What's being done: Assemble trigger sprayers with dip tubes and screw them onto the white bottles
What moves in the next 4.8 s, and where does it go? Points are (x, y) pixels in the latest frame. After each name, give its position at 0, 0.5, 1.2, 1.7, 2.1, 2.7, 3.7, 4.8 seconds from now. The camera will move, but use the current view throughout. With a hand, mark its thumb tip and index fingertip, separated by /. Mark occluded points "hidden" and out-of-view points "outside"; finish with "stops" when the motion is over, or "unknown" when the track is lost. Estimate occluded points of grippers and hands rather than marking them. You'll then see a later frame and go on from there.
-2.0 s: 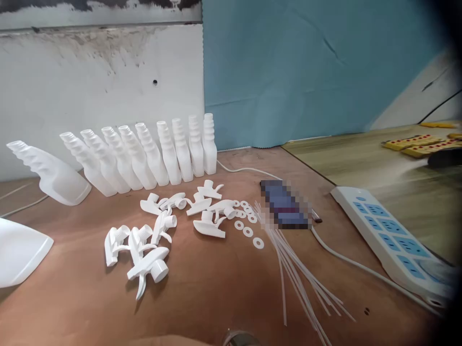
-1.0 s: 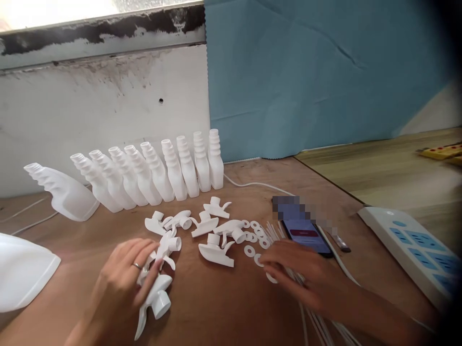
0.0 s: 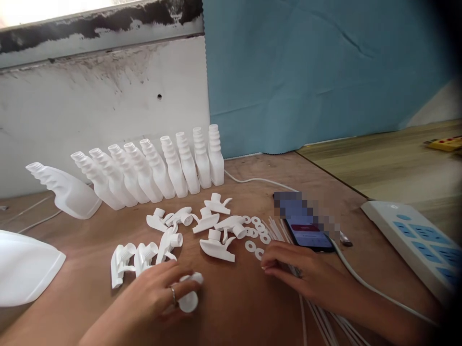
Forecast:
white trigger sprayer head: (187, 291) (232, 285) (236, 287) (238, 285) (243, 284) (242, 284) (241, 277) (238, 279)
thin translucent dip tube: hidden hidden hidden hidden hidden hidden (310, 189) (324, 252)
small white ring gasket: (255, 272) (236, 281) (241, 280) (240, 285) hidden hidden hidden hidden
left hand: (186, 300)/(205, 284) (245, 302)/(248, 278) (246, 326)/(242, 289) (234, 299)/(240, 291) (233, 295)/(238, 288) (233, 291)/(240, 279) (237, 287)/(246, 268) (237, 290)/(246, 275)
right hand: (267, 266)/(267, 273) (250, 285)/(239, 292) (246, 290)/(242, 289) (242, 288)/(232, 281) (260, 286)/(241, 272) (287, 257)/(302, 268) (268, 238)/(260, 250) (247, 271)/(250, 289)

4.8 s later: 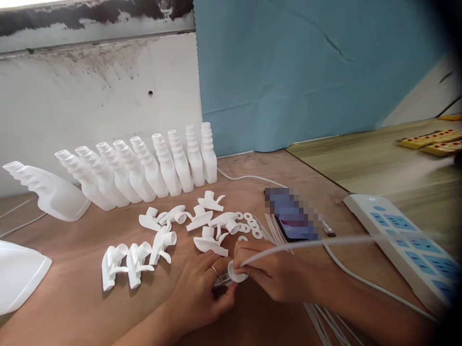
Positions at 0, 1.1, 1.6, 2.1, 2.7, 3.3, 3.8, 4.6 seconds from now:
white trigger sprayer head: (232, 274) hidden (344, 180) (371, 164) (376, 166) (314, 224) (236, 193) (216, 196)
white plastic bottle: (56, 194) (56, 194) (45, 194) (83, 212) (158, 248) (226, 287) (238, 291) (229, 295)
thin translucent dip tube: (310, 243) hidden (265, 196) (285, 178) (288, 185) hidden hidden hidden
left hand: (230, 284)/(239, 269) (79, 191)/(54, 194) (79, 199)/(56, 213) unknown

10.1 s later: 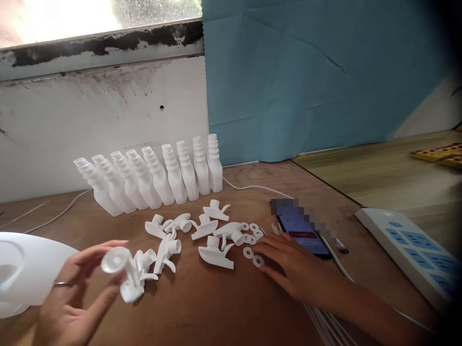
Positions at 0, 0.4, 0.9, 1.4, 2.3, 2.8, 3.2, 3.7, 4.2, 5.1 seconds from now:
white trigger sprayer head: (135, 278) (236, 298) (241, 291) (233, 291) (234, 290) (242, 292) (242, 291) (239, 291) stops
small white ring gasket: (258, 260) (257, 262) (237, 286) (234, 289) (233, 288) hidden hidden hidden hidden hidden
right hand: (262, 262)/(251, 258) (263, 262)/(256, 261) (254, 282)/(239, 283) (254, 296)/(236, 291) (249, 293)/(239, 305) (273, 245)/(260, 234) (282, 250)/(260, 238) (279, 247)/(267, 248) (284, 258)/(270, 248) (240, 281)/(235, 290)

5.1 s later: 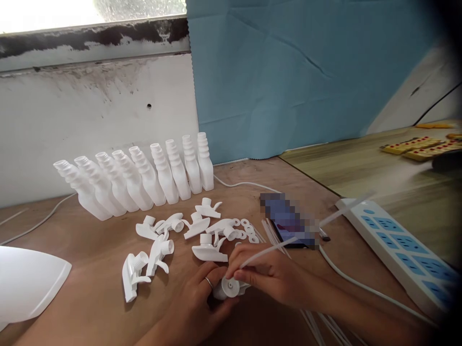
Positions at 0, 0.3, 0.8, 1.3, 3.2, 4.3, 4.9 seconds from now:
white trigger sprayer head: (230, 287) (229, 287) (229, 288) (227, 285) (331, 184) (367, 176) (363, 177)
white plastic bottle: (84, 193) (84, 193) (84, 193) (84, 193) (102, 195) (154, 254) (156, 257)
thin translucent dip tube: (303, 234) (289, 239) (318, 310) (282, 315) (263, 199) (276, 200) (276, 205)
left hand: (232, 297)/(236, 274) (232, 296)/(236, 274) (234, 299)/(241, 278) (233, 298)/(238, 284) (106, 231)/(69, 212) (130, 271)/(131, 246) (132, 271)/(134, 249)
right hand: (231, 275)/(227, 284) (230, 276)/(229, 290) (234, 277)/(242, 297) (233, 282)/(240, 301) (338, 177)/(337, 178) (373, 174)/(379, 167) (371, 174)/(376, 167)

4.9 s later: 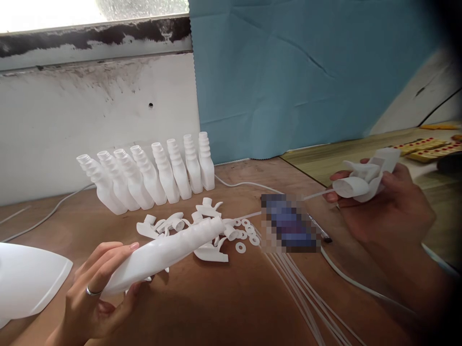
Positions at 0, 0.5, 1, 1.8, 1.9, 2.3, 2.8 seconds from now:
white trigger sprayer head: (367, 178) (292, 211) (234, 202) (205, 202) (203, 202) (206, 203) (207, 205)
white plastic bottle: (157, 256) (193, 273) (235, 294) (222, 294) stops
right hand: (375, 175)/(380, 168) (300, 208)/(286, 193) (236, 190)/(228, 203) (210, 212)/(196, 217) (206, 220)/(198, 221) (206, 212)/(200, 219) (206, 214)/(200, 224)

